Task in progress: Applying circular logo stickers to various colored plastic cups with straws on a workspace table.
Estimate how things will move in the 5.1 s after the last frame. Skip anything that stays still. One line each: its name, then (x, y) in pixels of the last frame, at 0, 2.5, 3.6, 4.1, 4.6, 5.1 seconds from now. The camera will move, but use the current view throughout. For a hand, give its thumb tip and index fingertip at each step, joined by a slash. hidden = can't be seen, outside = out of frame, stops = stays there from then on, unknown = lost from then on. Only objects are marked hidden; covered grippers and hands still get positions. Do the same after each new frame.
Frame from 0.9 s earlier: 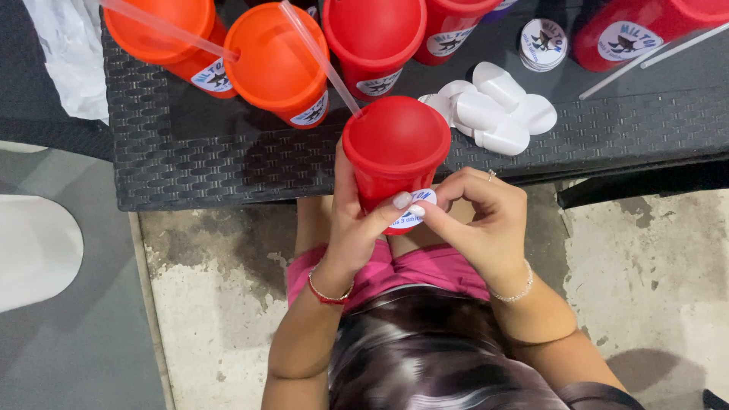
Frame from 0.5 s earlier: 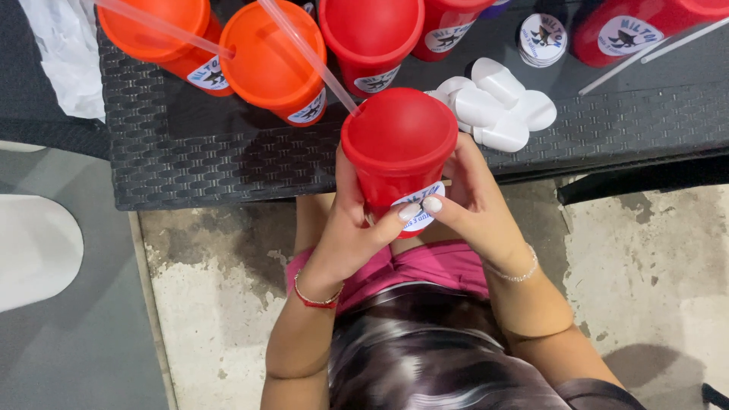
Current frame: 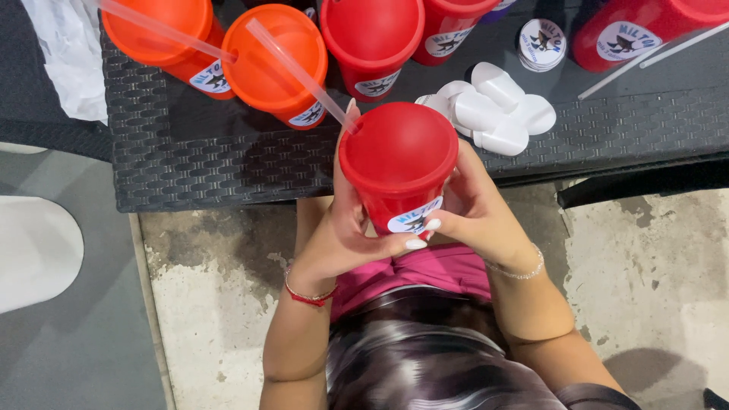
red cup with lid and straw: (399, 165) outside stops
round logo sticker: (415, 216) outside stops
lavender cup with lid and straw: hidden hidden (511, 195) (365, 152) (369, 133) (369, 142)
round logo sticker: (542, 41) (542, 41) (542, 41) (542, 41) (542, 41) (538, 25)
left hand: (418, 236)/(350, 113) (372, 156)/(373, 124) (361, 235)/(406, 140) (416, 187)/(326, 143) (410, 156)/(324, 121) (411, 143)/(335, 99)
right hand: (427, 217)/(426, 133) outside (603, 255)/(475, 156) (572, 54)/(567, 33) (516, 47)/(536, 35) (529, 40)/(559, 1)

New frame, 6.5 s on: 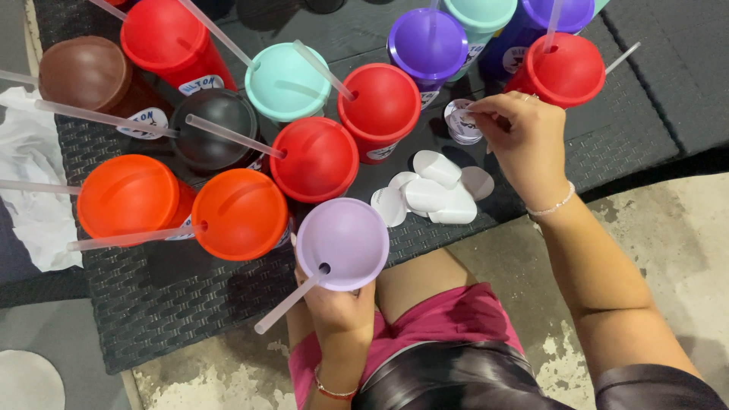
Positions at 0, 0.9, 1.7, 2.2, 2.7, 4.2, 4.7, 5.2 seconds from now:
round logo sticker: (461, 115) (430, 324) (443, 356) (443, 352) (442, 352) (447, 360) (452, 345) (454, 334)
left hand: (371, 261)/(297, 245) (412, 322)/(416, 318) (423, 341)/(426, 346) (423, 348)/(425, 341) (424, 356)/(424, 341) (426, 359)/(432, 346) (433, 342)/(407, 347) (426, 334)/(429, 334)
right hand: (473, 115)/(469, 111) (431, 319)/(425, 311) (443, 344)/(432, 334) (443, 341)/(432, 331) (443, 341)/(431, 332) (446, 346)/(434, 343) (446, 335)/(443, 334) (443, 326)/(447, 323)

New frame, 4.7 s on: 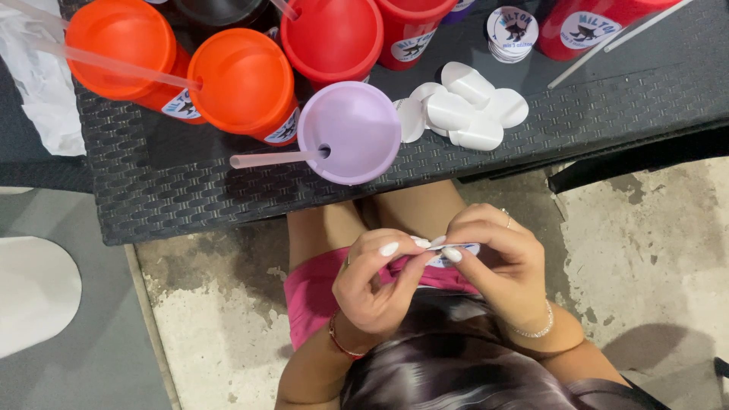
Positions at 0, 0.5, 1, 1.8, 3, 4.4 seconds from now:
left hand: (431, 252)/(404, 248) (425, 244)/(429, 243) (425, 244)/(430, 242) (425, 240)/(429, 239) (429, 265)/(436, 250) (438, 268)/(439, 260)
right hand: (446, 248)/(443, 248) (445, 240)/(449, 239) (444, 236)/(450, 236) (442, 235)/(451, 234) (452, 248)/(447, 244) (456, 259)/(452, 255)

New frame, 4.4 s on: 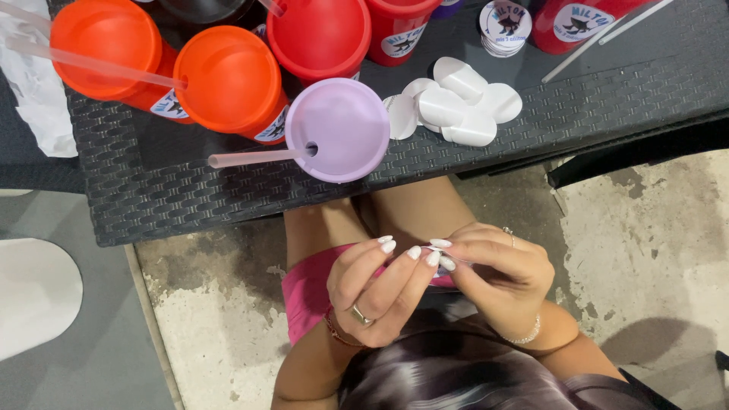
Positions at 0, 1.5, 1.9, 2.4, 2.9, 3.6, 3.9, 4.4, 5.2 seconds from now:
round logo sticker: (440, 264) (438, 266) (438, 267) (438, 266) (438, 264) (438, 265) (437, 264) (437, 265) (436, 245)
left hand: (429, 264)/(429, 256) (427, 264)/(428, 258) (427, 263)/(428, 258) (425, 265)/(430, 258) (422, 261)/(431, 252) (423, 259)/(429, 249) (426, 256)/(430, 246) (428, 258)/(431, 249) (427, 237)/(428, 252)
right hand: (449, 255)/(444, 252) (452, 259)/(446, 254) (452, 257)/(446, 254) (453, 258)/(447, 254) (452, 258)/(446, 252) (448, 250)/(443, 248) (448, 252)/(444, 248) (444, 251)/(443, 247) (445, 239)/(440, 244)

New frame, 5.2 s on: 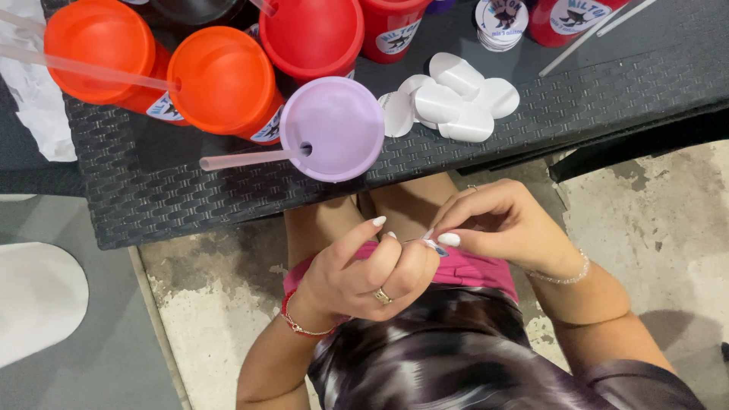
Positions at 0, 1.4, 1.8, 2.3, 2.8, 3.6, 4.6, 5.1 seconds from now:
lavender cup with lid and straw: (333, 130) (333, 130) (338, 136) (364, 169) (373, 183) (383, 181) (424, 235) (324, 14)
round logo sticker: (433, 245) (411, 220) (440, 219) (404, 217) (400, 218) (404, 221) (409, 285) (331, 76)
left hand: (423, 237)/(425, 252) (382, 220)/(377, 220) (375, 174)/(286, 138) (369, 212)/(335, 146) (354, 216)/(333, 147) (363, 216)/(343, 151) (399, 288)/(384, 188) (289, 164)/(296, 166)
right hand: (442, 238)/(437, 244) (426, 217)/(431, 217) (450, 211)/(457, 208) (415, 216)/(423, 210) (404, 216)/(414, 208) (379, 243)/(396, 157) (452, 303)/(422, 146) unknown

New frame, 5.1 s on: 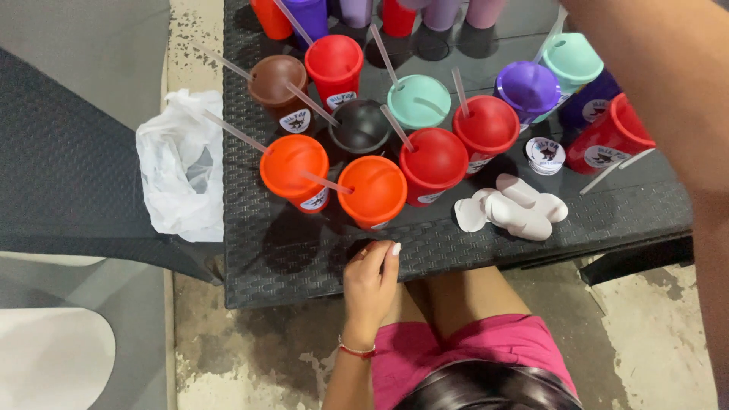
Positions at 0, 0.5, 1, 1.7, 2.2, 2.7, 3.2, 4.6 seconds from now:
lavender cup with lid and straw: (441, 151) (385, 51) (385, 51) (385, 51) (385, 51) (385, 51) (385, 51) hidden
round logo sticker: (438, 188) (390, 80) (390, 80) (390, 80) (390, 80) (390, 80) (390, 80) hidden
pink cup with lid and straw: (484, 13) (484, 13) outside (506, 106) (516, 276) (440, 245) (432, 245) (448, 230)
round logo sticker: (544, 153) (544, 153) (544, 153) (544, 153) (544, 153) (540, 157) (533, 160) (531, 302)
left hand: (395, 249)/(396, 251) (394, 254)/(394, 252) (398, 257)/(392, 252) (396, 246)/(392, 242) (522, 323)/(469, 222) (501, 283)/(442, 210) (471, 271)/(408, 223) (526, 290)/(531, 281)

